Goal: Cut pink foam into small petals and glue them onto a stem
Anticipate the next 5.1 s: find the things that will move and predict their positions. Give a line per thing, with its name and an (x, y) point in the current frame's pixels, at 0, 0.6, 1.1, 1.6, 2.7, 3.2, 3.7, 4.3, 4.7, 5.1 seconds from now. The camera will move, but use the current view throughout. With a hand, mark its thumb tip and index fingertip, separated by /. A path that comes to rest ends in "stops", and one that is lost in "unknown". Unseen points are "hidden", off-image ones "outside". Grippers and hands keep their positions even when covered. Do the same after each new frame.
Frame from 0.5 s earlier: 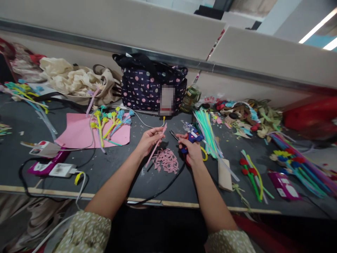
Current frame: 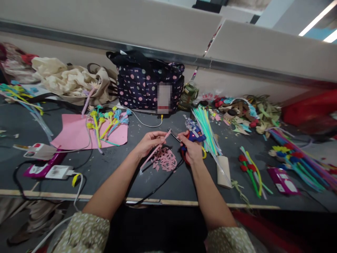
pink stem: (156, 150) (160, 149) (160, 150) (160, 149) (156, 154) (152, 143) stops
blue hot glue gun: (194, 136) (192, 135) (191, 136) (191, 135) (191, 135) (185, 134) (179, 138) stops
left hand: (165, 140)/(168, 135) (167, 145)/(171, 141) (167, 146)/(171, 142) (167, 147)/(171, 143) (166, 141)/(166, 140) (161, 133)/(161, 129) stops
right hand: (180, 135)/(184, 134) (178, 138)/(181, 135) (176, 138)/(179, 137) (176, 138)/(179, 138) (178, 136)/(180, 135) (176, 138)/(173, 141) (172, 142)/(170, 147) stops

